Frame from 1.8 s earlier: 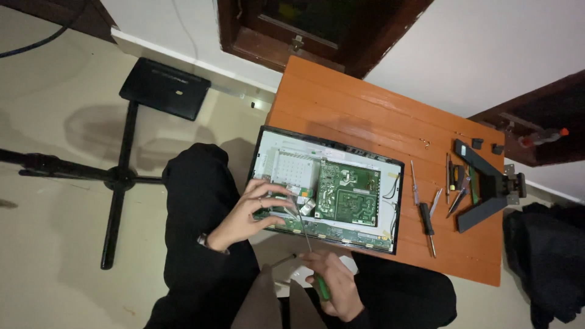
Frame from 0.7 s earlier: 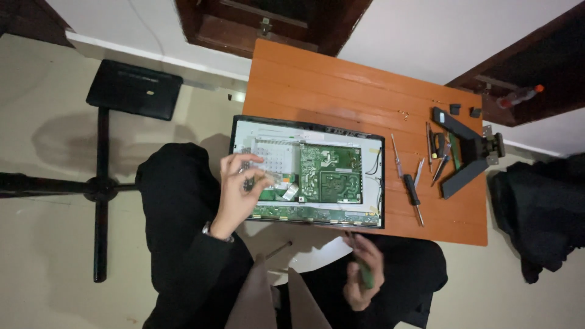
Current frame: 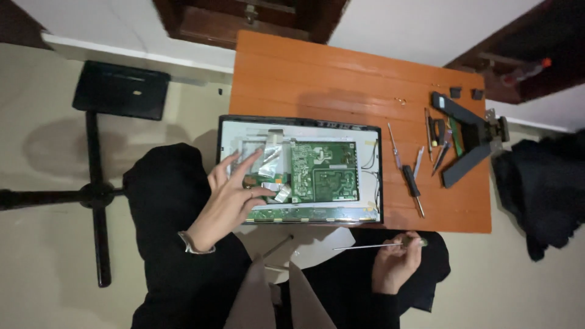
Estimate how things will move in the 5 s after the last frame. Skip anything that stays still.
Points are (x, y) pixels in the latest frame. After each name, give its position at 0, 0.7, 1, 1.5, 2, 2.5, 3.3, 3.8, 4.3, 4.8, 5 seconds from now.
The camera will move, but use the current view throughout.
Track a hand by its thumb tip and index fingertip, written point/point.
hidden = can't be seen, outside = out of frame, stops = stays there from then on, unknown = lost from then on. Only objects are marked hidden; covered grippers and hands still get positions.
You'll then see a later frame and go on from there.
green-handled screwdriver: (388, 245) (387, 243) (388, 241) (385, 225) (328, 225) (342, 222) (351, 217) (321, 228) (437, 239) stops
wide silver ribbon cable: (271, 156) (284, 146) (289, 141) (279, 153) stops
narrow silver foil strip: (282, 194) (292, 180) (297, 176) (291, 201) stops
left hand: (268, 202)/(273, 199) (292, 184)/(290, 185) (295, 176)/(291, 177) (287, 217)/(285, 208) (283, 222)/(277, 213) (290, 224)/(286, 181) (292, 222)/(286, 186) (295, 221)/(287, 182) (294, 221)/(290, 180) (294, 216)/(291, 179) (294, 215)/(291, 178)
right hand: (419, 240)/(409, 236) (418, 236)/(411, 233) (416, 234)/(408, 231) (418, 235)/(406, 230) (326, 225)/(326, 213) (357, 225)/(352, 222) (367, 218)/(359, 213) (325, 239)/(321, 223) (475, 251)/(464, 247) (466, 244)/(461, 243) (464, 244)/(459, 241)

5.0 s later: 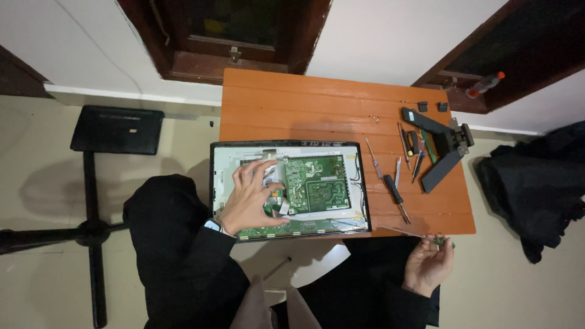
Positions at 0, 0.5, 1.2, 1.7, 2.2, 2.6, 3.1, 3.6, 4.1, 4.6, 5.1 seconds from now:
green-handled screwdriver: (422, 237) (422, 231) (423, 222) (414, 225) (406, 229) (415, 227) (414, 218) (413, 217) (417, 217) (405, 214) (383, 213)
right hand: (449, 240)/(445, 238) (449, 241)/(445, 238) (446, 239)/(441, 233) (438, 232)/(431, 230) (440, 229)/(434, 228) (437, 232)/(433, 232) (435, 234)/(434, 237) (435, 233)/(432, 235) (438, 232)/(435, 233) (424, 228)/(428, 230) (393, 219)/(388, 220)

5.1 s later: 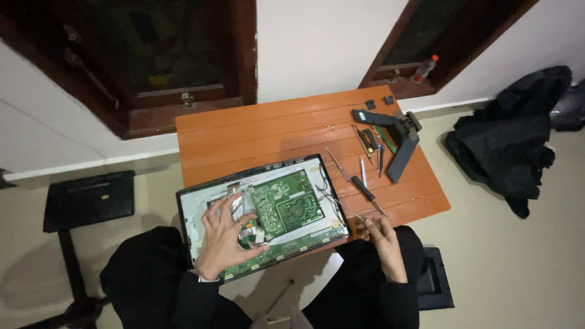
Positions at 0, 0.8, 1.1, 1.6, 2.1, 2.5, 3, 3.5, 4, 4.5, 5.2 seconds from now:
green-handled screwdriver: (358, 217) (355, 219) (351, 219) (350, 224) (352, 223) (351, 223) (350, 223) (345, 223) stops
right hand: (368, 221)/(364, 223) (361, 226)/(358, 227) (353, 225)/(357, 227) (350, 230)/(352, 227) (357, 234)/(356, 235) (349, 227)/(351, 227) (344, 224)/(346, 221) (368, 218)/(367, 218) (370, 220)/(368, 219) (374, 219)/(373, 217) (377, 219)/(378, 223)

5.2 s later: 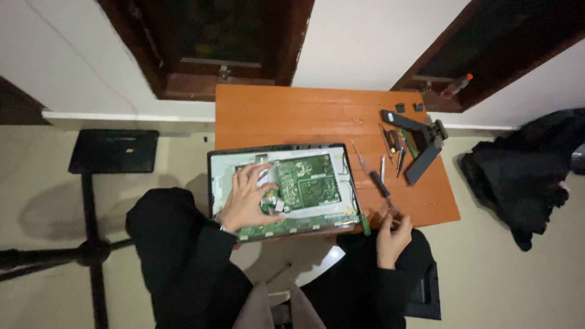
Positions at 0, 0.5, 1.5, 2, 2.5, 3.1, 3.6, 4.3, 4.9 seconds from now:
wide silver ribbon cable: (265, 175) (264, 176) (245, 167) (245, 167) (245, 167) (245, 167) (241, 163) (239, 160) (237, 159)
narrow silver foil strip: (279, 207) (279, 207) (279, 207) (279, 207) (279, 207) (279, 207) (269, 204) (266, 206) (267, 209)
left hand: (282, 221)/(276, 191) (283, 220)/(276, 191) (217, 170)/(202, 150) (175, 161)/(170, 152) (173, 155)/(177, 146) (215, 165)/(202, 150) (237, 185)/(209, 150) (244, 183)/(229, 155) (246, 180)/(232, 160)
right hand: (393, 215)/(393, 219) (388, 218)/(393, 215) (387, 212)/(394, 211) (271, 244)/(244, 232) (301, 243)/(286, 239) (282, 160)/(277, 135) (262, 213)/(261, 199) (263, 227)/(256, 217) (268, 232)/(257, 222)

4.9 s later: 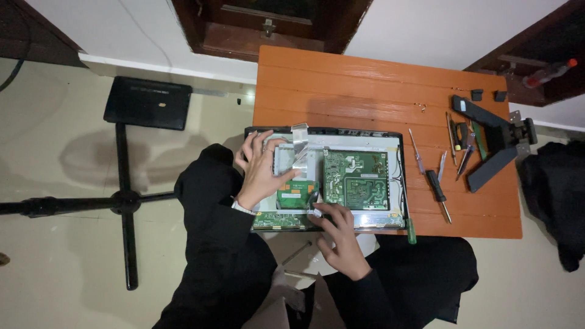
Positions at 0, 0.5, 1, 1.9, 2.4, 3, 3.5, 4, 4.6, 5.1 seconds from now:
wide silver ribbon cable: (301, 152) (299, 152) (302, 154) (304, 158) (303, 158) (306, 155) (308, 153) (307, 154) (315, 151) (315, 151)
narrow silver foil strip: (317, 204) (321, 210) (337, 193) (335, 195) (337, 200) (332, 202) (345, 205) (347, 201) (349, 196) (349, 196)
left hand: (301, 171)/(286, 146) (303, 171)/(287, 145) (305, 173)/(290, 147) (306, 176)/(286, 145) (306, 177)/(286, 145) (307, 177)/(288, 145) (307, 174)/(290, 144) (306, 175)/(289, 140) (302, 152)/(294, 133) (299, 150)/(296, 135)
right hand: (321, 235)/(310, 222) (318, 228)/(321, 228) (344, 204)/(343, 199) (364, 188)/(352, 190) (363, 201)/(350, 201) (338, 218)/(326, 216) (358, 224)/(355, 229) (356, 212)/(359, 208) (448, 208)/(451, 204) (439, 187)/(458, 184)

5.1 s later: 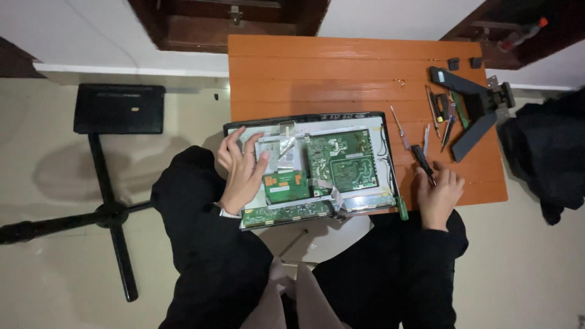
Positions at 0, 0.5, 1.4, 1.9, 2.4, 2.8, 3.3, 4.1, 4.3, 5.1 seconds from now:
black-handled screwdriver: (424, 165) (423, 165) (360, 176) (334, 175) (329, 175) (321, 173) (320, 173) (317, 175) stops
right hand: (418, 170)/(436, 164) (419, 170)/(428, 165) (356, 173)/(370, 169) (329, 175)/(344, 165) (321, 176)/(339, 167) (311, 176)/(324, 165) (313, 178)/(320, 169) (307, 180)/(315, 175) (307, 171)/(323, 172) (325, 175)/(321, 181)

